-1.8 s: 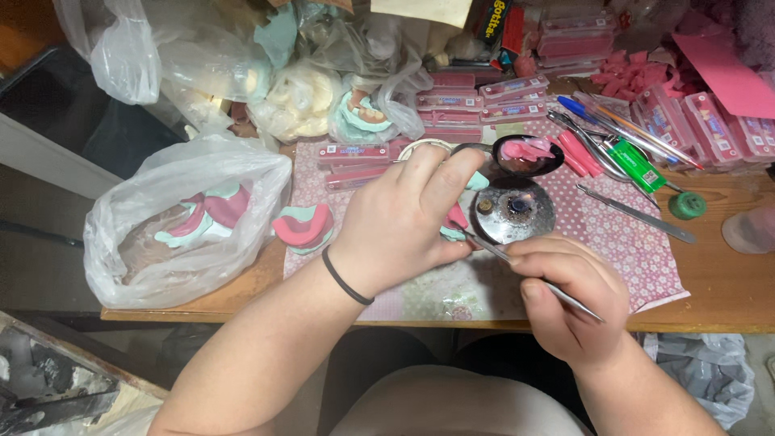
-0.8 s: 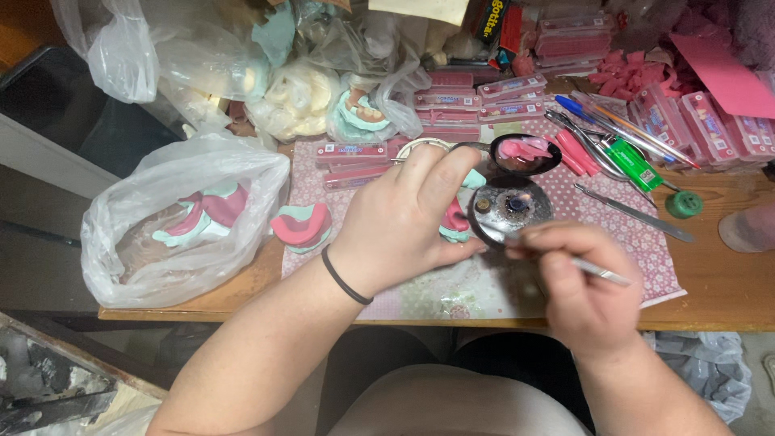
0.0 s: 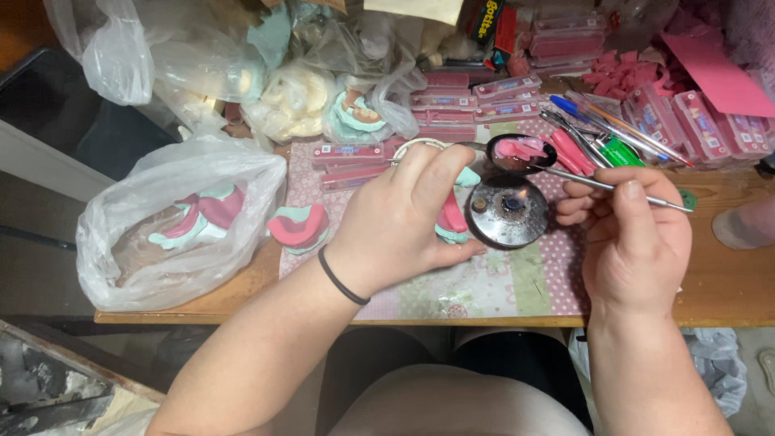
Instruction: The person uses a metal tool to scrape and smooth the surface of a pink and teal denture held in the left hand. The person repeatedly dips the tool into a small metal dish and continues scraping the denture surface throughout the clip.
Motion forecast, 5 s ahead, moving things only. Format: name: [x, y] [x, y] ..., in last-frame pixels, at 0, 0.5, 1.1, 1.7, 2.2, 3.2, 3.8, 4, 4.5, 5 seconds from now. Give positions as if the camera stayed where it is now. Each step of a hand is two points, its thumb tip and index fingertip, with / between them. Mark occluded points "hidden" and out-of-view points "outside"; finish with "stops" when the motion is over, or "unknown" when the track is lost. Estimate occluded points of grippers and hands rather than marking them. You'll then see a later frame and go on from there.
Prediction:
metal wax spatula: [605, 187] [526, 248] [609, 185] [535, 235] [612, 185] [545, 247] [606, 186] [598, 208] [549, 238] [577, 223]
left hand: [478, 245]/[466, 153] [477, 252]/[467, 152] [479, 252]/[464, 153] [480, 257]/[462, 154] [478, 257]/[459, 154] [476, 265]/[466, 161] [469, 264]/[463, 160] [468, 262]/[469, 166] [467, 267]/[476, 174] [462, 262]/[466, 166]
right hand: [626, 181]/[604, 179] [524, 250]/[510, 239] [633, 179]/[610, 178] [540, 238]/[523, 228] [634, 181]/[613, 178] [551, 254]/[533, 239] [621, 182]/[602, 179] [618, 205]/[595, 199] [563, 247]/[542, 233] [603, 222]/[575, 216]

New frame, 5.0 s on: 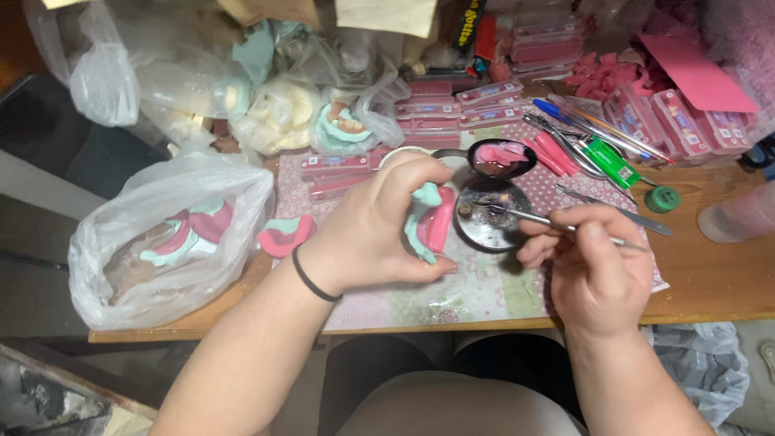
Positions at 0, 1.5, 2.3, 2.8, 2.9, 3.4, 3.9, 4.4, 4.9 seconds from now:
metal wax spatula: [559, 225] [577, 224] [578, 226] [577, 226] [576, 226] [577, 225] [577, 226] [577, 227] [566, 246]
left hand: [448, 268]/[445, 174] [450, 264]/[443, 175] [447, 271]/[447, 184] [446, 272]/[447, 183] [447, 273]/[446, 183] [448, 272]/[447, 183] [449, 273]/[450, 183] [446, 273]/[448, 186] [451, 276]/[455, 187]
right hand: [584, 223]/[557, 218] [586, 218]/[573, 215] [586, 220]/[573, 217] [586, 220]/[572, 217] [586, 219]/[573, 218] [585, 220]/[573, 218] [585, 219]/[571, 217] [584, 220]/[572, 218] [570, 244]/[552, 239]

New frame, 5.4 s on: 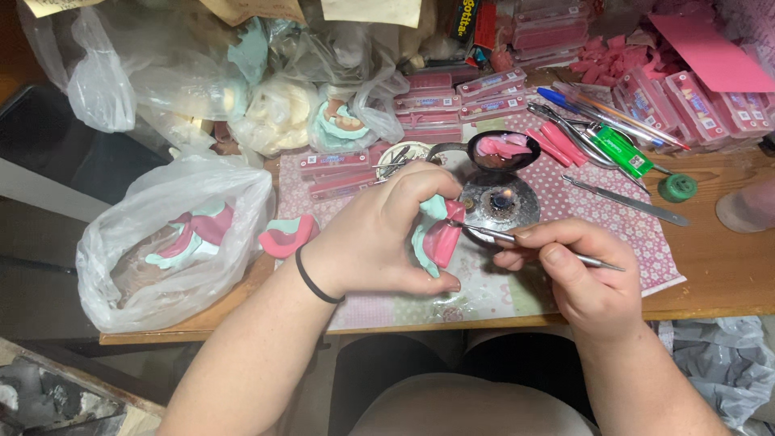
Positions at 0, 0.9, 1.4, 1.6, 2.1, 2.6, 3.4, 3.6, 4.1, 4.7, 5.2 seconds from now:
metal wax spatula: [539, 245] [539, 247] [530, 253] [524, 265] [529, 269] [529, 270] [523, 265] [546, 241] [587, 185] [527, 244] [520, 250]
left hand: [454, 285]/[455, 189] [455, 285]/[453, 189] [454, 285]/[451, 191] [456, 284]/[450, 190] [455, 278]/[451, 189] [451, 273]/[450, 187] [453, 280]/[452, 188] [448, 277]/[450, 187] [447, 270]/[441, 179] [447, 275]/[446, 184] [450, 276]/[447, 188]
right hand: [545, 251]/[527, 240] [545, 252]/[525, 243] [538, 260]/[518, 249] [534, 273]/[515, 265] [539, 278]/[515, 268] [540, 280]/[517, 268] [526, 273]/[508, 264] [556, 249]/[538, 233] [592, 175]/[579, 173] [528, 250]/[516, 238] [524, 259]/[511, 246]

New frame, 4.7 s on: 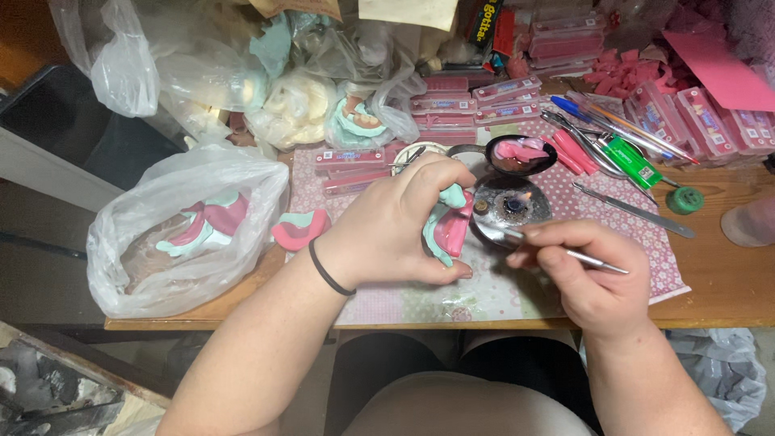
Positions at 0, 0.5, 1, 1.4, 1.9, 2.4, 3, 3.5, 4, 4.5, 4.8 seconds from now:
metal wax spatula: [542, 245] [535, 251] [601, 192] [557, 239] [527, 256] [609, 213] [591, 220] [543, 252] [599, 197] [545, 253] [539, 258]
left hand: [461, 272]/[467, 183] [464, 274]/[468, 186] [461, 264]/[462, 177] [460, 260]/[470, 180] [461, 260]/[469, 184] [460, 265]/[464, 179] [460, 260]/[466, 177] stops
right hand: [543, 251]/[532, 239] [539, 260]/[526, 247] [610, 183]/[595, 182] [562, 245]/[549, 232] [529, 267]/[514, 250] [613, 211]/[600, 202] [596, 220]/[584, 212] [544, 262]/[527, 246] [608, 189]/[594, 187] [546, 260]/[530, 249] [541, 268]/[527, 254]

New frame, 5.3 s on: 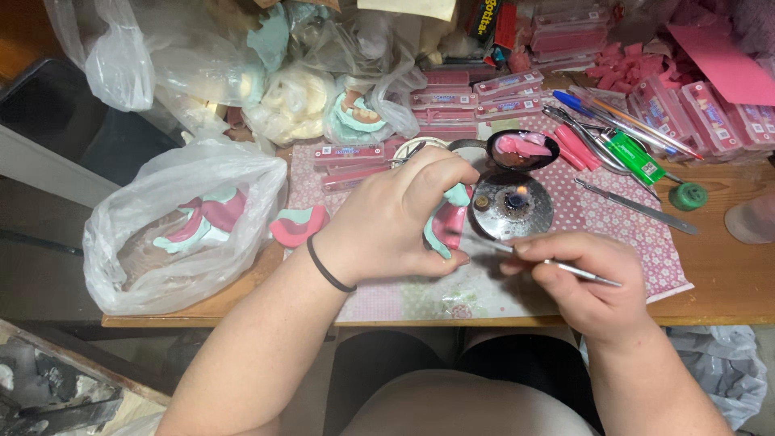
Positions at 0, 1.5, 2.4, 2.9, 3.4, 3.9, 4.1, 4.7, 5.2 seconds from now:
metal wax spatula: [535, 258] [552, 244] [623, 199] [546, 236] [534, 245] [610, 192] [605, 189] [543, 235] [556, 240]
right hand: [539, 269]/[524, 255] [556, 255]/[541, 240] [633, 187]/[613, 187] [559, 245]/[542, 230] [548, 257]/[529, 240] [624, 183]/[604, 183] [620, 179]/[601, 179] [550, 249]/[534, 230] [558, 251]/[540, 230]

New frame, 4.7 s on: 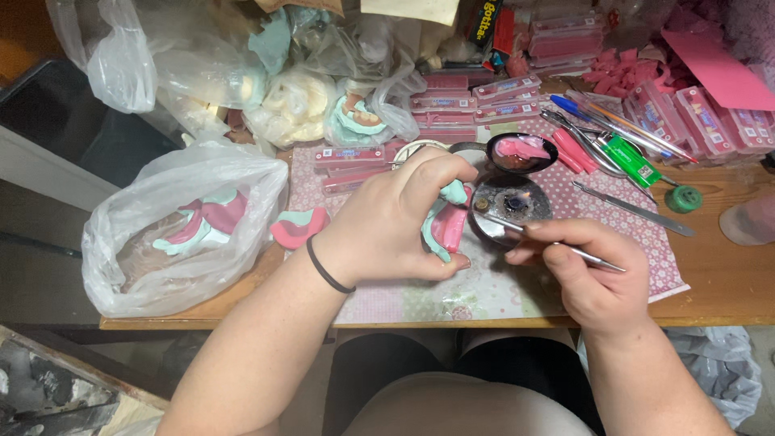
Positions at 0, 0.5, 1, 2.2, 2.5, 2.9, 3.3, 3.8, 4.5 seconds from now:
metal wax spatula: [542, 237] [556, 242] [601, 194] [608, 197] [601, 194] [541, 246] [544, 244] [545, 248] [563, 249]
right hand: [550, 251]/[533, 233] [558, 253]/[540, 232] [615, 186]/[599, 185] [626, 193]/[605, 187] [616, 187]/[598, 186] [551, 255]/[531, 241] [551, 255]/[531, 237] [558, 259]/[536, 243] [563, 256]/[542, 241]

